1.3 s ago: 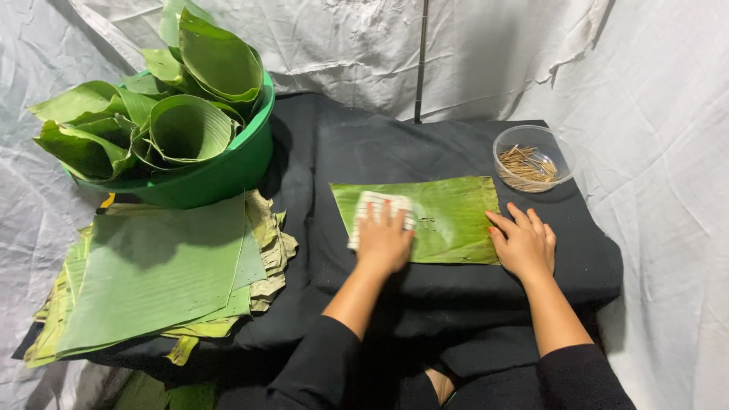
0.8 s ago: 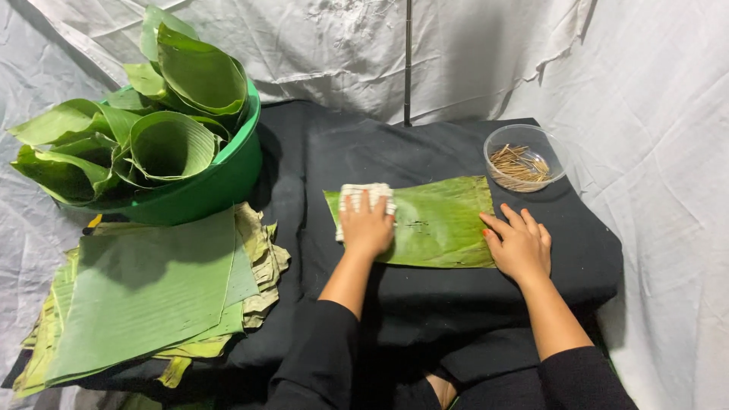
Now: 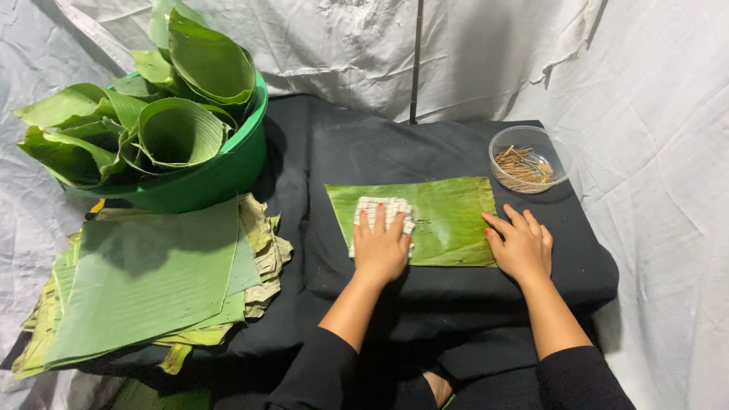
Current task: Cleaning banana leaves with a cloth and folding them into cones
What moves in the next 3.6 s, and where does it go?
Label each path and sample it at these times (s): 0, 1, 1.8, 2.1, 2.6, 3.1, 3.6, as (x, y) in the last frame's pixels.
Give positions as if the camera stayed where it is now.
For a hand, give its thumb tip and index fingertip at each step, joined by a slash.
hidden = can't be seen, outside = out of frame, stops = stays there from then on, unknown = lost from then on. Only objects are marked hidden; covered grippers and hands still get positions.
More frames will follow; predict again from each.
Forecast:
white checkered cloth: (382, 225) (394, 232) (441, 225) (442, 226) (471, 226) (428, 209) (402, 218)
left hand: (408, 238)/(401, 217) (364, 230)/(363, 209) (349, 255)/(347, 228) (355, 248)/(345, 227) (363, 258)/(348, 223) stops
right hand: (490, 232)/(485, 217) (490, 234)/(485, 217) (417, 251)/(413, 223) (432, 252)/(420, 209) (451, 233)/(444, 213) (413, 215)/(406, 198) (378, 223)/(374, 204)

